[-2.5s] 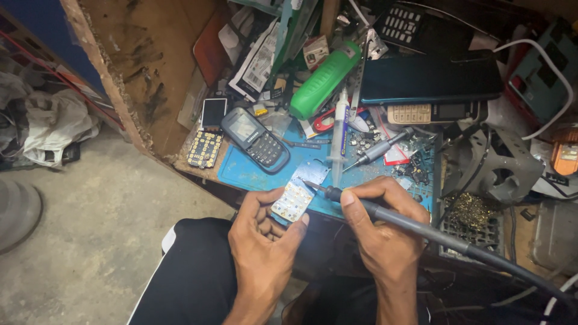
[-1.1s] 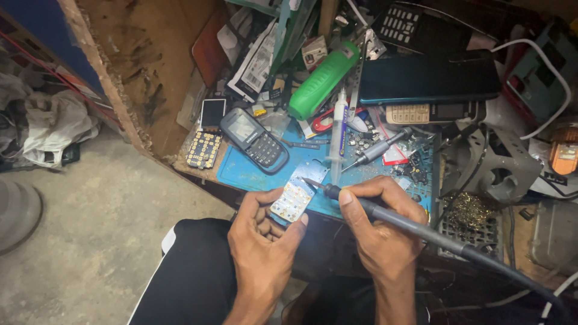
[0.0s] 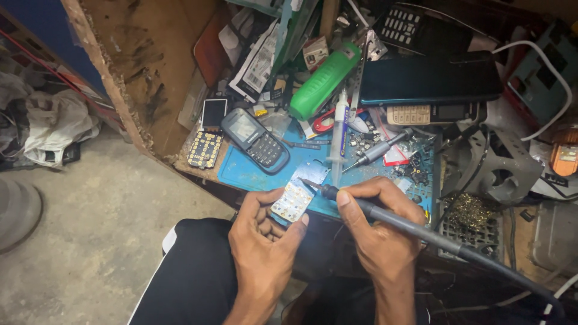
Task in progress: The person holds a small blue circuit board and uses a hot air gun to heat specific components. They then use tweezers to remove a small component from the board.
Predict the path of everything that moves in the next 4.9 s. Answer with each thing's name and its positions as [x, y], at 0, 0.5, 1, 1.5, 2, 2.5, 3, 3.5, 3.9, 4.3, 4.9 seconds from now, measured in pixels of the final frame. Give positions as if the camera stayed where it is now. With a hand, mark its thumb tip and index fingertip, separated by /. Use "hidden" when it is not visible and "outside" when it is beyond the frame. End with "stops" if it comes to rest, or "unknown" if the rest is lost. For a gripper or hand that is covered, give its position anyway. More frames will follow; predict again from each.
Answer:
soldering iron with dark gray handle: [401, 223] [400, 224] [402, 224] [404, 224] [402, 224] [402, 224] [405, 224] [411, 223] stops
right hand: [341, 195]/[346, 193] [341, 195]/[346, 194] [343, 195]/[350, 194] [344, 196]/[349, 195] [343, 195]/[349, 194] [341, 196]/[348, 195] [346, 195]/[352, 195] [351, 195]/[358, 197] [355, 196]/[363, 200] stops

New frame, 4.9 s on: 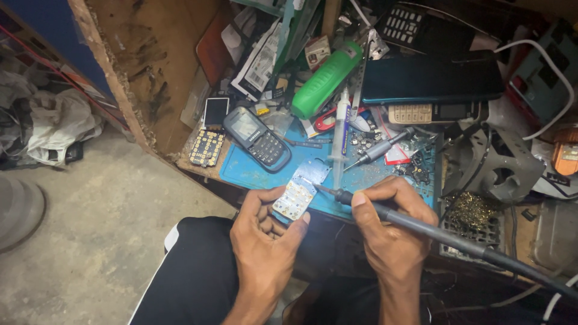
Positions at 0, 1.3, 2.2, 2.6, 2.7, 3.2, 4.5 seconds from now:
soldering iron with dark gray handle: [415, 224] [419, 225] [405, 224] [401, 223] [400, 223] [403, 224] [405, 224]
right hand: [357, 194]/[366, 198] [359, 196]/[368, 202] [343, 195]/[349, 195] [341, 195]/[346, 192] [340, 195]/[345, 191] [342, 194]/[347, 191] [345, 194]/[350, 193]

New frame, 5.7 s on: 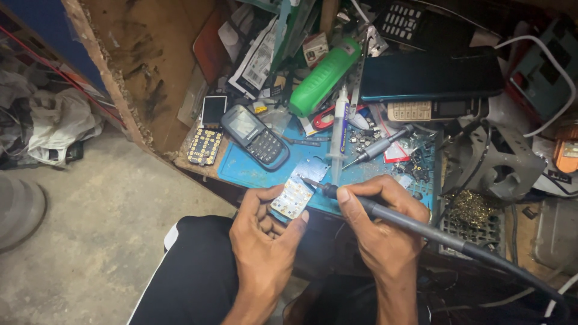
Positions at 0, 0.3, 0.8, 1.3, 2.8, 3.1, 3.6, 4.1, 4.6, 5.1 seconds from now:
soldering iron with dark gray handle: [402, 221] [405, 218] [402, 216] [404, 217] [410, 222] [412, 222] [416, 223] [415, 225] outside outside
right hand: [342, 191]/[349, 190] [343, 189]/[350, 189] [342, 190]/[347, 189] [343, 190]/[348, 189] [351, 192]/[359, 196] [353, 191]/[360, 196] [356, 191]/[364, 198] [370, 181]/[389, 173] outside [568, 246]/[567, 236]

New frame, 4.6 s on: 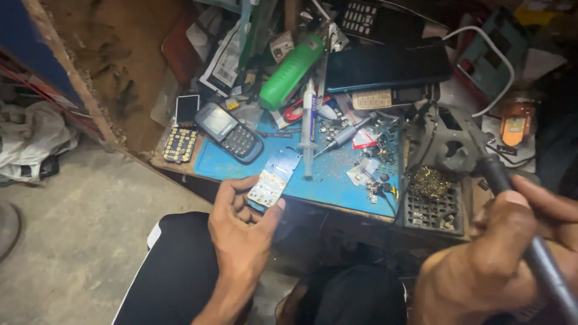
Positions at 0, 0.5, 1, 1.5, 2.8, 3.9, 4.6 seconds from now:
small blue circuit board with white keypad: [274, 179] [274, 179] [274, 180] [275, 178] [265, 200] [271, 192] [269, 189]
soldering iron with dark gray handle: [524, 230] [523, 233] [480, 220] [476, 206] stops
clear flux syringe with label: [309, 126] [309, 126] [309, 126] [309, 126] [309, 126] [309, 126] [321, 119]
left hand: [281, 202]/[258, 179] [281, 203]/[258, 180] [282, 203]/[258, 180] [282, 202]/[260, 180] [270, 226]/[250, 202] [277, 216]/[255, 192] [275, 213]/[253, 188]
right hand: [505, 203]/[506, 189] [500, 199]/[499, 190] [447, 174]/[489, 166] [433, 186]/[442, 183] [321, 200]/[316, 205] [323, 175]/[318, 156] [304, 164]/[309, 129]

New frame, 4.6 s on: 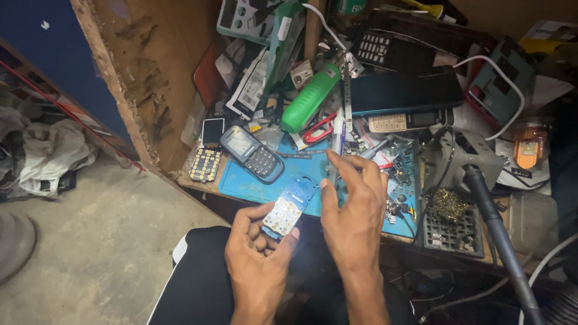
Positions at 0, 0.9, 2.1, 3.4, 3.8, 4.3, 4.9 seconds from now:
small blue circuit board with white keypad: [290, 208] [294, 208] [302, 205] [305, 200] stops
metal tweezers: hidden hidden hidden [350, 174] [345, 174] [342, 177] [332, 185]
clear flux syringe with label: [338, 140] hidden [310, 154] [316, 140] stops
left hand: [296, 232]/[275, 207] [302, 231]/[280, 207] [307, 230]/[286, 205] [308, 225]/[289, 199] stops
right hand: [326, 184]/[331, 151] [324, 132]/[321, 106] [328, 96]/[326, 82] [345, 178]/[343, 167] [342, 179]/[345, 168] [334, 181]/[338, 170] [329, 189]/[328, 175]

